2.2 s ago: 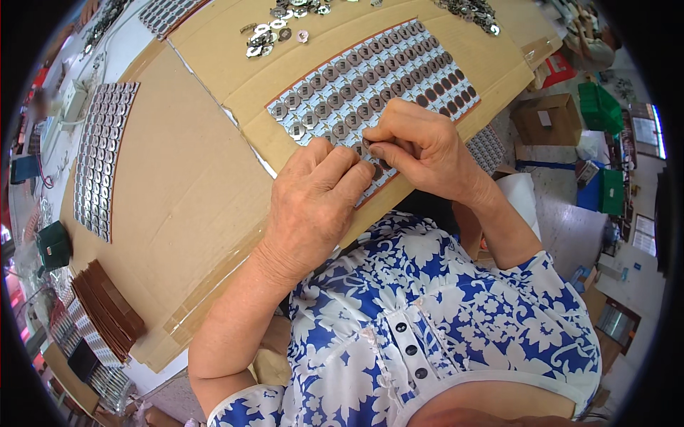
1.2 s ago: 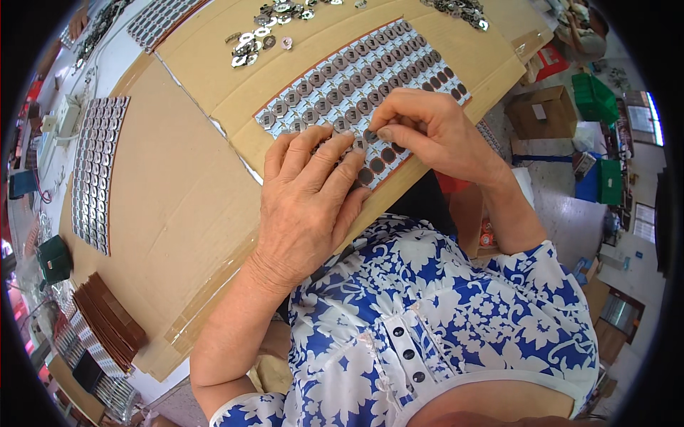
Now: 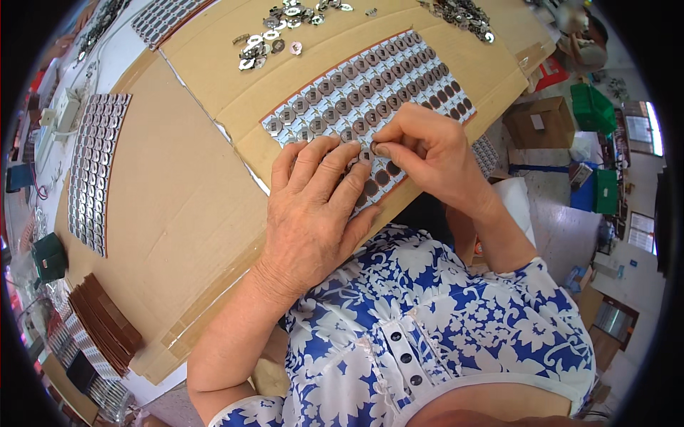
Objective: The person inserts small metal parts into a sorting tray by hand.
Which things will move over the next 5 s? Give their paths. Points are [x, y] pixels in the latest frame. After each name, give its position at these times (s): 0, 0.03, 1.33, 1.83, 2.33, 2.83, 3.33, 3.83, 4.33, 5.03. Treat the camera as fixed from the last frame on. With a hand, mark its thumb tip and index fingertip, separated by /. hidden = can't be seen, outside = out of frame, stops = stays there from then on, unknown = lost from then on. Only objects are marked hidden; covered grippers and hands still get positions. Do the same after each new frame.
small oval metal plate: hidden hidden [354, 21] [387, 137] [384, 142] [381, 153] stops
small oval metal plate: hidden hidden hidden hidden hidden hidden hidden hidden [282, 66] [392, 139]
left hand: [369, 212]/[365, 166] [369, 213]/[364, 166] [366, 218]/[363, 165] [362, 215]/[369, 163] [365, 216]/[370, 165] [366, 225]/[369, 175] [375, 225]/[375, 175] [370, 222]/[371, 174] [375, 221]/[378, 164] [358, 218]/[370, 165]
right hand: [388, 147]/[387, 141] [388, 148]/[388, 142] [366, 21]/[356, 16] [394, 135]/[391, 131] [394, 142]/[389, 135] [356, 34]/[362, 24] [359, 18]/[356, 10] [312, 60]/[303, 50] [287, 63]/[290, 57] [398, 139]/[393, 137]

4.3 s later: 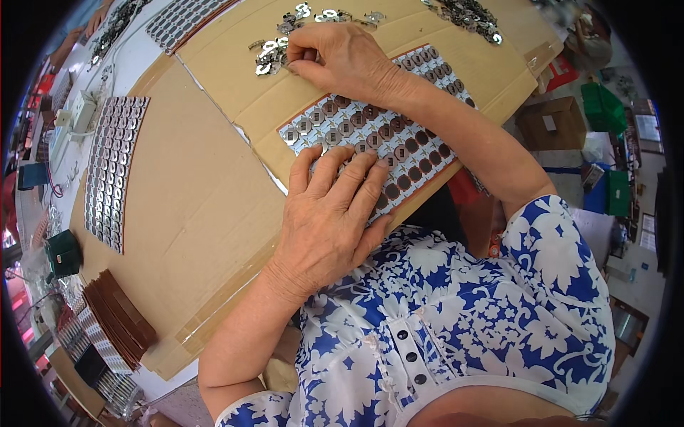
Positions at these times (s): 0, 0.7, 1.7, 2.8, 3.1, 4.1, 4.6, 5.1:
small oval metal plate: [289, 64] [400, 140] [401, 147] [373, 166] [367, 188] [416, 143] [419, 150] [419, 150]
small oval metal plate: hidden hidden hidden [401, 22] [401, 22] [401, 22] [395, 23] [431, 139]
left hand: [381, 219]/[385, 165] [364, 216]/[377, 166] [369, 220]/[380, 161] [361, 195]/[353, 160] [360, 192]/[358, 189] [375, 214]/[381, 164] [379, 220]/[384, 172] [376, 216]/[376, 169]
right hand: [295, 60]/[297, 54] [405, 139]/[401, 137] [411, 148]/[407, 139] [376, 168]/[375, 172] [376, 184]/[370, 175] [421, 147]/[422, 142] [404, 26]/[399, 19] [433, 134]/[427, 130]

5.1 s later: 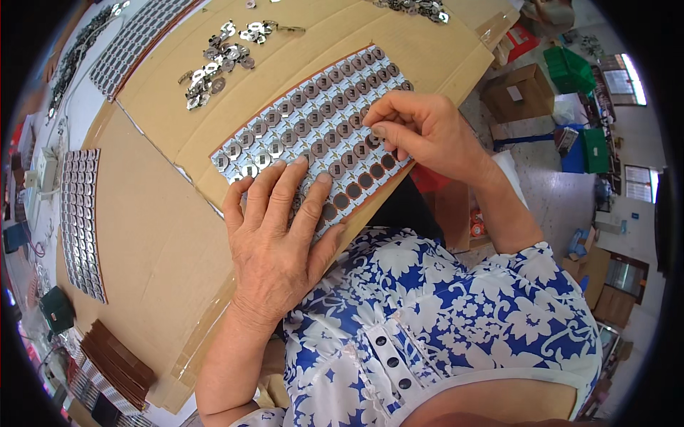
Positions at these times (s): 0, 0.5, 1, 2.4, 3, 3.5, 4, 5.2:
small oval metal plate: [374, 138] [374, 141] [373, 147] hidden [354, 155] stops
small oval metal plate: hidden hidden hidden [334, 211] [326, 205] [320, 216] [372, 128] [371, 143]
left hand: [331, 227]/[321, 179] [333, 228]/[323, 181] [333, 231]/[323, 185] [310, 230]/[304, 184] [299, 219]/[299, 195] [308, 225]/[304, 205] [323, 234]/[331, 210] [341, 240]/[345, 224]
right hand: [379, 131]/[372, 129] [381, 137]/[381, 133] [381, 149]/[382, 142] [347, 201]/[336, 198] [337, 202]/[323, 201] [334, 226]/[319, 215] [377, 137]/[369, 124] [377, 135]/[376, 132]

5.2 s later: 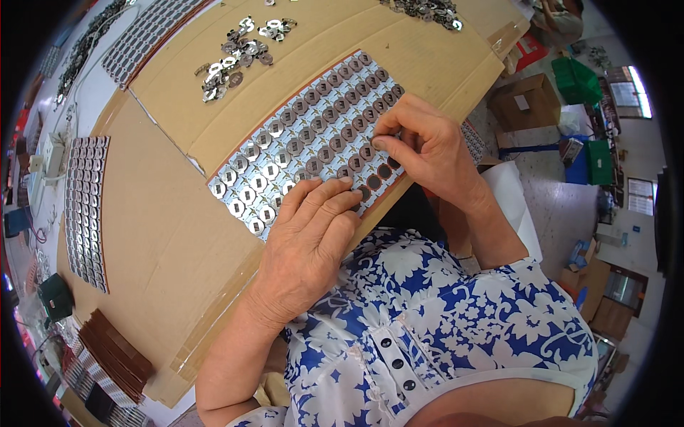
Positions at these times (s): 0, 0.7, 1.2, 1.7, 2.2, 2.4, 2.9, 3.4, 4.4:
perforated sorting tray with red edge: [324, 152] [324, 152] [324, 152] [324, 152] [324, 152] [324, 152] [324, 152] [326, 152] [319, 164]
small oval metal plate: hidden hidden hidden hidden [334, 207] [329, 213] [366, 166] [390, 136] [381, 154]
left hand: [346, 236]/[351, 220] [342, 232]/[346, 215] [342, 232]/[345, 217] [338, 218]/[342, 210] [333, 214]/[335, 188] [322, 208]/[318, 173] [339, 227]/[326, 193] [355, 236]/[349, 172] [350, 239]/[330, 179]
right hand: [384, 135]/[384, 132] [378, 142]/[376, 136] [379, 153]/[380, 147] [376, 145]/[373, 133] [377, 162]/[367, 153] [355, 185]/[340, 178] [372, 198]/[349, 192] [391, 136]/[385, 129] [279, 44]/[278, 26]

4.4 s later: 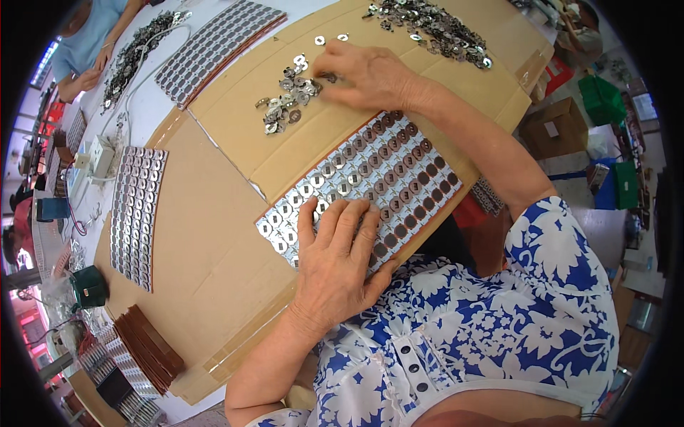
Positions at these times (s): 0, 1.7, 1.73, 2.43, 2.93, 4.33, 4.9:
small oval metal plate: [318, 85] [431, 181] [429, 184] [433, 179] [428, 185] [424, 180] [424, 180]
small oval metal plate: hidden hidden hidden hidden hidden [399, 92] [414, 104]
right hand: [328, 85]/[325, 68] [435, 185]/[429, 180] [435, 185]/[429, 180] [431, 203]/[433, 192] [435, 187]/[433, 180] [401, 105]/[400, 97] [427, 101]/[421, 95]

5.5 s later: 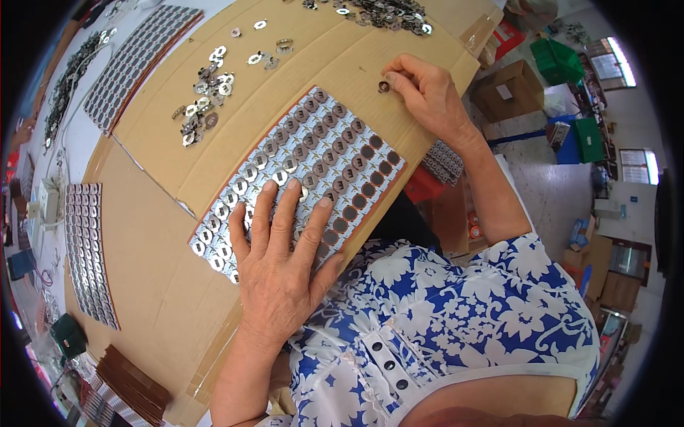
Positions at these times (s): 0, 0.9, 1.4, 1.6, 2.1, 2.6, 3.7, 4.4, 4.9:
small oval metal plate: [384, 86] [388, 112] [371, 150] [369, 149] [369, 150] [369, 150] hidden hidden hidden
small oval metal plate: hidden hidden hidden hidden hidden [367, 52] [379, 136] [372, 126] hidden
small oval metal plate: hidden hidden hidden hidden hidden [294, 51] [294, 51] [294, 51] [344, 50]
left hand: [334, 257]/[326, 202] [336, 254]/[327, 201] [335, 254]/[328, 200] [335, 252]/[328, 199] [337, 256]/[328, 202] [337, 254]/[329, 199] [335, 250]/[324, 198] [336, 242]/[324, 191] [354, 188]/[338, 133]
right hand: [393, 80]/[389, 72] [397, 109]/[387, 98] [377, 152]/[370, 145] [376, 148]/[374, 142] [347, 84]/[341, 73] [365, 57]/[360, 61] [383, 140]/[377, 135] [332, 63]/[323, 57] [352, 46]/[344, 52]

